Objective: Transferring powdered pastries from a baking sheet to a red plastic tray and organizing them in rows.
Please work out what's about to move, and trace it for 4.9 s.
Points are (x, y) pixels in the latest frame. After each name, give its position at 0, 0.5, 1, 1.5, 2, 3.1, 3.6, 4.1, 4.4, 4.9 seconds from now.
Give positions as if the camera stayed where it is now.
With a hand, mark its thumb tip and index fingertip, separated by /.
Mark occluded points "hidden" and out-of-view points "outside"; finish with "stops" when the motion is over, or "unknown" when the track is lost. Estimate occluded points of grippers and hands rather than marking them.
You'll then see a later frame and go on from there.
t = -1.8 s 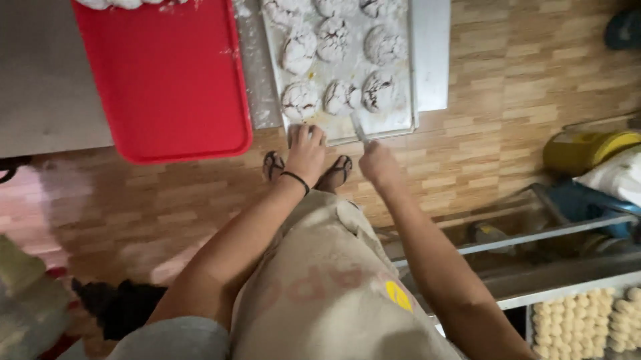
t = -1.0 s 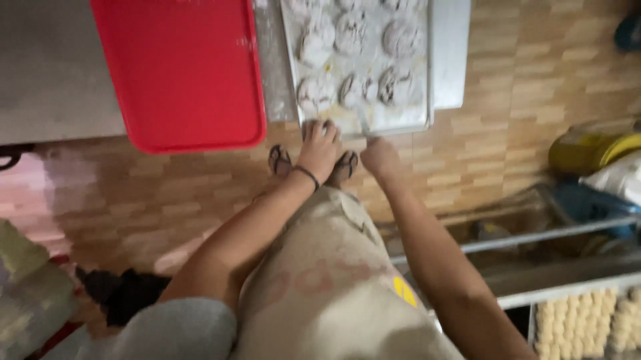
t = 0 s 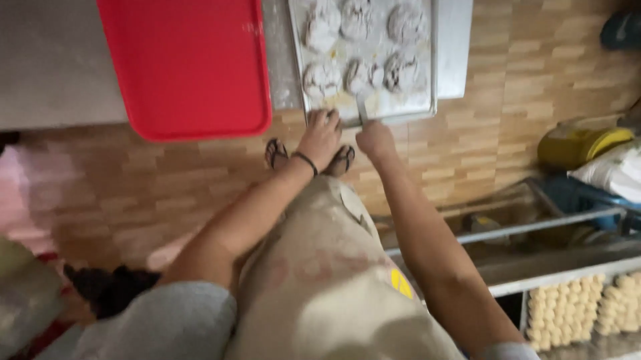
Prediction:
knife with black handle: (363, 111) (362, 120) (360, 106) (357, 119) (353, 108) (340, 129) (346, 111) (367, 115) (447, 123) (439, 31)
metal baking sheet: (365, 42) (360, 40) (365, 34) (363, 44) (365, 49) (362, 48) (366, 34) (363, 8) stops
powdered crinkle cookie: (322, 79) (322, 79) (322, 79) (322, 79) (322, 79) (322, 79) (322, 79) (335, 79) (333, 76) (291, 98)
left hand: (351, 142)/(342, 124) (344, 144)/(341, 126) (342, 143)/(339, 124) (330, 133)/(328, 123) (331, 134)/(328, 124) (319, 130)/(320, 116) (313, 145)/(316, 122) (335, 100)/(326, 63) (332, 101)/(321, 58) (298, 112)/(272, 80)
right hand: (367, 134)/(367, 136) (367, 142)/(366, 143) (359, 135)/(362, 137) (360, 137)/(358, 143) (351, 132)/(351, 137) (347, 146)/(349, 148) (358, 126)/(355, 130) (386, 134)/(385, 130) (443, 130)/(441, 118) (436, 69)/(442, 55)

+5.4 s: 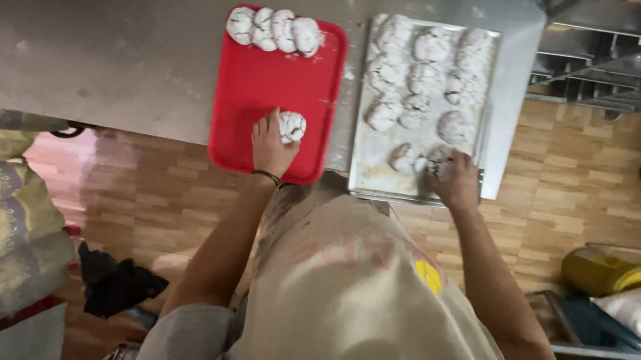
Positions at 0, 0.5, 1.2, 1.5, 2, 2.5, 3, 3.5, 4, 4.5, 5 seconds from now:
knife with black handle: (482, 168) (482, 168) (482, 168) (482, 168) (482, 168) (482, 168) (482, 168) (482, 168) (482, 168) (486, 159) (463, 182)
powdered crinkle cookie: (290, 127) (239, 59) (238, 56) (238, 59) (238, 59) (238, 59) (238, 60) (229, 60) (240, 64) stops
powdered crinkle cookie: (407, 158) (407, 158) (407, 158) (407, 158) (407, 162) (403, 160) (281, 85) (250, 61) (261, 70) stops
powdered crinkle cookie: (441, 162) (370, 88) (328, 40) stops
left hand: (296, 146)/(277, 110) (251, 79)/(226, 43) (253, 72)/(220, 36) (329, 106)/(329, 78) (383, 133)/(405, 102) (374, 134)/(390, 95) (244, 86)/(226, 40) (235, 80)/(222, 41) (305, 120)/(306, 111) (360, 148)/(355, 125) (361, 152)/(357, 114)
right hand: (431, 176)/(454, 150) (354, 101)/(386, 67) (318, 58)/(336, 17) (404, 122)/(423, 99) (394, 182)/(421, 150) (393, 173)/(414, 146) (274, 101)/(292, 66) (242, 73)/(261, 43) (437, 159)/(449, 139) (487, 193)/(490, 186) (455, 210)/(450, 210)

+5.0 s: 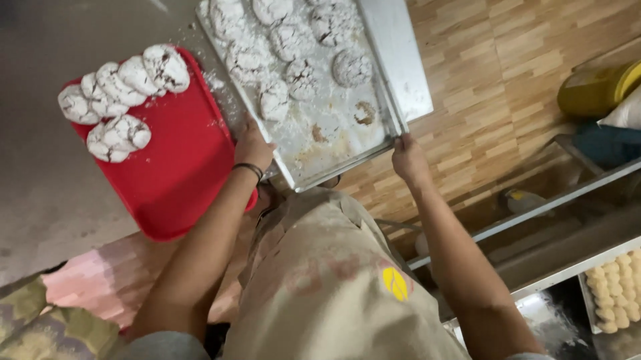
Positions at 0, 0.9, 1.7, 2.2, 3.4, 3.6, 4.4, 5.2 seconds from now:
knife with black handle: (394, 108) (370, 109) (308, 133) (288, 138) (276, 137) stops
metal baking sheet: (304, 76) (305, 72) (296, 77) (299, 79) (282, 70) stops
powdered crinkle cookie: (273, 99) (273, 99) (273, 99) (273, 99) (164, 126) (153, 124) (132, 121) (145, 131)
powdered crinkle cookie: (301, 79) (301, 79) (301, 79) (301, 79) (296, 87) (242, 103) (153, 115) (157, 117)
powdered crinkle cookie: (352, 67) (352, 67) (352, 67) (352, 67) (352, 67) (352, 67) (352, 67) (215, 112)
left hand: (274, 148)/(246, 116) (274, 144)/(247, 112) (273, 145)/(244, 113) (274, 145)/(244, 113) (170, 139)/(142, 108) (152, 134)/(131, 106) (171, 160)/(133, 121) (177, 138)/(157, 105)
right hand: (400, 140)/(397, 141) (376, 134)/(377, 127) (327, 152)/(331, 150) (309, 157)/(313, 151) (288, 108)/(305, 62) (244, 125)/(254, 78) (249, 109)/(253, 75) (213, 133)/(215, 83)

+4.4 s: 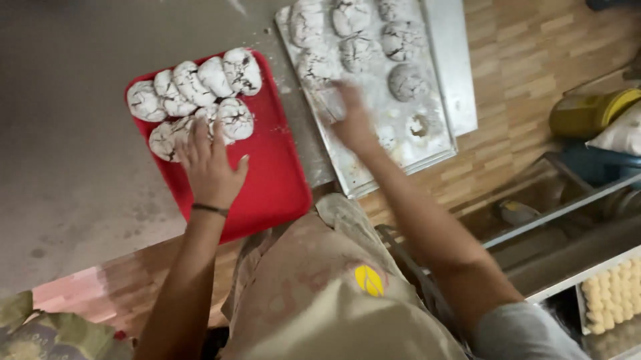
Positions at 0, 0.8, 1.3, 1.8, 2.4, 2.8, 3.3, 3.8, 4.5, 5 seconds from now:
knife with black handle: (356, 148) (356, 148) (356, 148) (357, 142) (441, 103) (429, 94) (403, 85) (367, 105) (375, 112) (383, 123)
metal baking sheet: (367, 84) (367, 84) (367, 84) (377, 93) (379, 93) (371, 94) (368, 89) (369, 94) (379, 88) (379, 88)
powdered crinkle cookie: (208, 122) (218, 133) stops
powdered crinkle cookie: (408, 82) (286, 118) (265, 113) (266, 121) stops
powdered crinkle cookie: (317, 67) (317, 67) (317, 67) (317, 67) (317, 67) (317, 67) (317, 67) (317, 67) (322, 74) (319, 113)
powdered crinkle cookie: (359, 53) (359, 53) (359, 53) (359, 53) (359, 53) (359, 53) (359, 53) (359, 53) (359, 53) (356, 69)
left hand: (244, 163)/(220, 123) (246, 141)/(235, 108) (251, 140)/(236, 109) (326, 148)/(310, 126) (332, 144)/(309, 117) (326, 146)/(302, 118) (326, 142)/(303, 114) (331, 144)/(304, 116) (335, 95)/(306, 56) (328, 136)/(298, 104)
right hand: (321, 117)/(331, 86) (284, 139)/(297, 90) (264, 136)/(269, 92) (376, 173)/(378, 151) (444, 125)/(440, 121) (437, 117)/(431, 114) (413, 119)/(411, 119) (379, 128)/(380, 125) (388, 126)/(391, 110) (360, 90)/(359, 47)

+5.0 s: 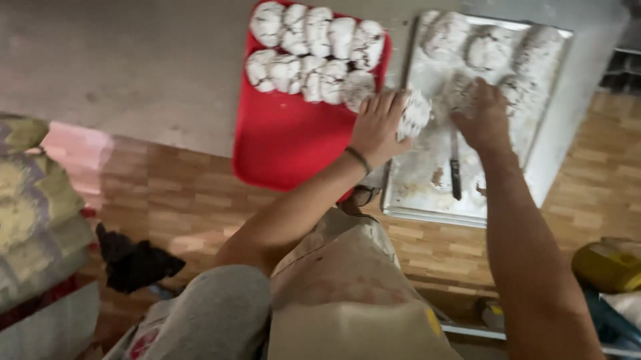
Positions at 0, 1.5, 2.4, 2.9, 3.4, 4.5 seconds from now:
powdered crinkle cookie: (411, 113) (260, 103) (263, 113) stops
powdered crinkle cookie: (462, 95) (282, 112) (284, 117) stops
powdered crinkle cookie: (519, 95) (519, 95) (509, 112) (403, 144) (326, 131) (328, 129)
powdered crinkle cookie: (445, 36) (445, 36) (431, 52) (310, 134) (299, 122) (307, 126)
powdered crinkle cookie: (538, 52) (538, 52) (538, 52) (538, 52) (538, 52) (519, 134)
left hand: (405, 138)/(401, 93) (284, 143)/(285, 107) (435, 103)/(453, 52) (313, 155)/(314, 117) (305, 142)/(310, 114) (479, 78)/(509, 33)
right hand: (454, 115)/(479, 76) (327, 140)/(345, 111) (500, 126)/(536, 94) (392, 157)/(431, 129) (311, 147)/(345, 116) (499, 147)/(539, 111)

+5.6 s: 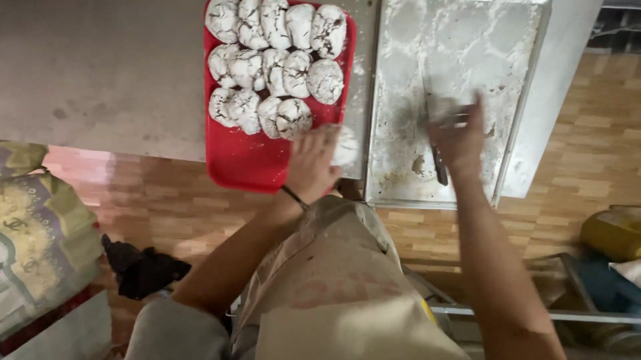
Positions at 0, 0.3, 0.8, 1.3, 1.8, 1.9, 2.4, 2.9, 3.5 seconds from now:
metal baking sheet: (453, 96) (453, 96) (453, 96) (453, 96) (453, 96) (453, 96) (453, 96) (453, 96) (438, 102)
powdered crinkle cookie: (339, 146) (296, 131) (305, 137) (320, 119) stops
powdered crinkle cookie: (447, 115) (332, 125) (358, 126) (347, 131) (231, 157) (219, 150) (219, 140) (219, 150) (219, 150)
left hand: (339, 162)/(344, 122) (296, 152)/(288, 114) (300, 154)/(302, 122) (321, 127)/(328, 108) (179, 167)/(150, 143) (194, 177)/(171, 151) (223, 170)/(203, 146) (227, 172)/(196, 146) (412, 175)/(413, 161)
right hand: (435, 123)/(476, 90) (323, 141)/(354, 101) (347, 141)/(381, 106) (338, 147)/(372, 113) (228, 172)/(243, 135) (213, 160)/(235, 132) (216, 144)/(235, 132) (386, 154)/(395, 134) (480, 221)/(481, 204)

